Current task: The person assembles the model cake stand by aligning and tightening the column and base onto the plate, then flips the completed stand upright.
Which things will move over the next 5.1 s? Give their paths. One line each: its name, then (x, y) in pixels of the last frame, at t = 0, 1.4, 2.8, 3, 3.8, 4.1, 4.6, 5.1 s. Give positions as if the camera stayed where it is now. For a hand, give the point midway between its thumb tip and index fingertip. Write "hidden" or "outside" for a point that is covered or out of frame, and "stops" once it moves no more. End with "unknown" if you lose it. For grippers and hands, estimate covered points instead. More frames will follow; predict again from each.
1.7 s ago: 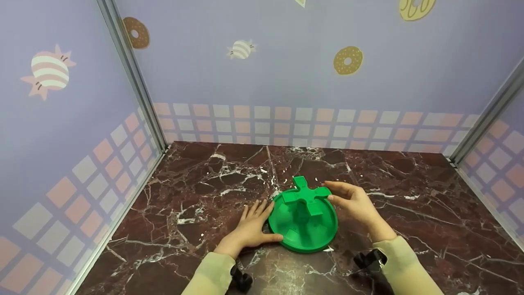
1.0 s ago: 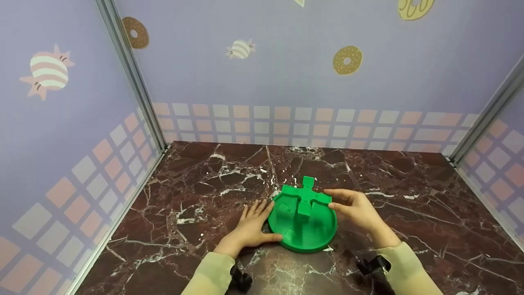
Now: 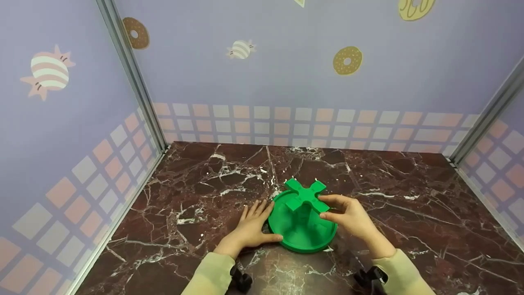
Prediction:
right hand: (316, 203) (327, 185) (320, 199) (318, 201) (307, 209) (307, 209) (327, 187) (322, 188)

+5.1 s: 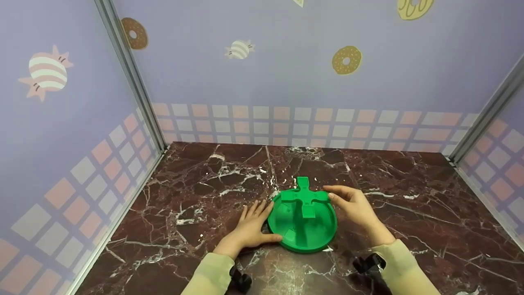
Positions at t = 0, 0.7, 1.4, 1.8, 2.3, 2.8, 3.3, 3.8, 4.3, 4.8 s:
right hand: (322, 188) (318, 198) (311, 204) (307, 207) (313, 200) (326, 183) (321, 189) (320, 193) (318, 198) (316, 203)

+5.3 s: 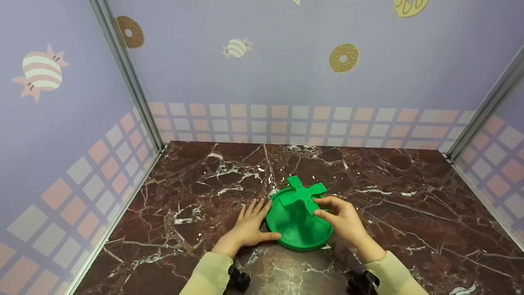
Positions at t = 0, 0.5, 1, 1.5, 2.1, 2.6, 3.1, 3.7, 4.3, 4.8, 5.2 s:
right hand: (310, 203) (308, 205) (314, 196) (314, 187) (313, 188) (313, 189) (313, 189) (314, 189) (325, 195) (323, 216) (323, 219)

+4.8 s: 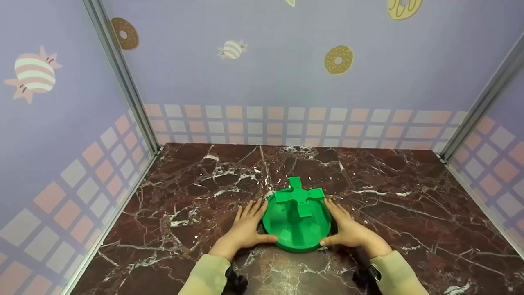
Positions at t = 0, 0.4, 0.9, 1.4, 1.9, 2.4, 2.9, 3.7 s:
green cross-shaped base with column: (300, 195) (300, 195) (300, 195) (298, 177) (303, 161) (291, 163) hidden hidden
round green plate: (296, 222) (296, 222) (296, 222) (298, 211) (302, 197) (296, 194) (297, 189) hidden
left hand: (270, 216) (270, 217) (269, 217) (269, 205) (269, 191) (261, 187) (258, 182) unknown
right hand: (319, 217) (319, 220) (319, 220) (321, 207) (330, 191) (323, 193) (327, 190) unknown

